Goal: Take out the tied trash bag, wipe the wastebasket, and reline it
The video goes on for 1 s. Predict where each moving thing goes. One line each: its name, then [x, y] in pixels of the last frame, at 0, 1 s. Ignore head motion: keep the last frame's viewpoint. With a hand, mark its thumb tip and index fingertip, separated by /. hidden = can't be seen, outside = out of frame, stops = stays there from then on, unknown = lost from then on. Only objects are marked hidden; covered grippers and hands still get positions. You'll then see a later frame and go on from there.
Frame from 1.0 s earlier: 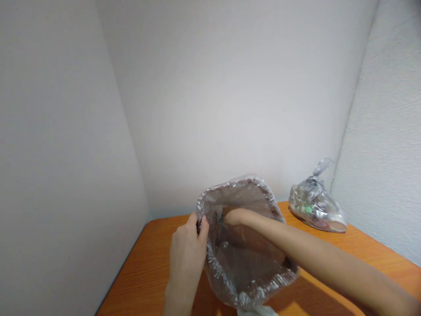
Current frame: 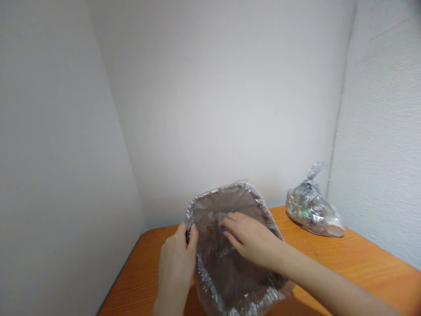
brown plastic wastebasket: [236, 255] [235, 229]
clear plastic bin liner: [235, 248] [233, 218]
left hand: [192, 227]/[193, 239] [171, 217]/[180, 221]
right hand: [232, 224]/[226, 219] [257, 198]/[252, 199]

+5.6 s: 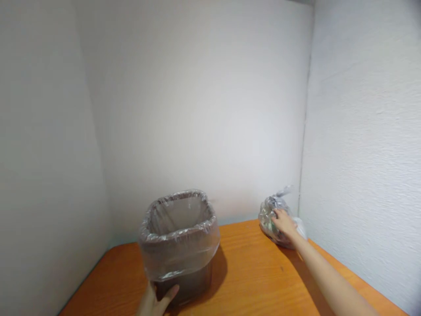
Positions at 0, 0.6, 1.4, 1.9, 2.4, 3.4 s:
brown plastic wastebasket: [181, 250] [191, 249] [191, 255] stops
clear plastic bin liner: [180, 230] [180, 230] [178, 221] [184, 213] [184, 213] [106, 246]
tied clear bag of trash: hidden [235, 265] [244, 254] stops
left hand: [175, 282]/[167, 269] [167, 287]/[160, 268] [132, 243]/[135, 243] [159, 195]/[155, 199] [163, 191]/[162, 194] [41, 287]/[42, 282]

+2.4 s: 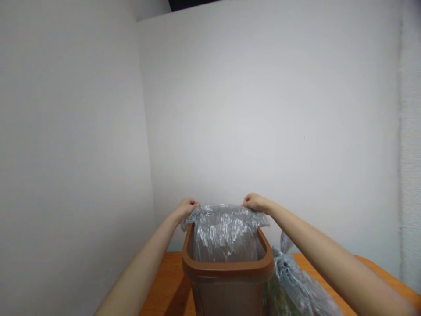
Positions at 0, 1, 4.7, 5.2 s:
clear plastic bin liner: [225, 230] [151, 252] [144, 240] [139, 242]
left hand: [202, 203]/[201, 206] [107, 277]/[108, 272] [124, 252]/[129, 256] unknown
right hand: [238, 204]/[245, 209] [166, 257]/[173, 252] unknown

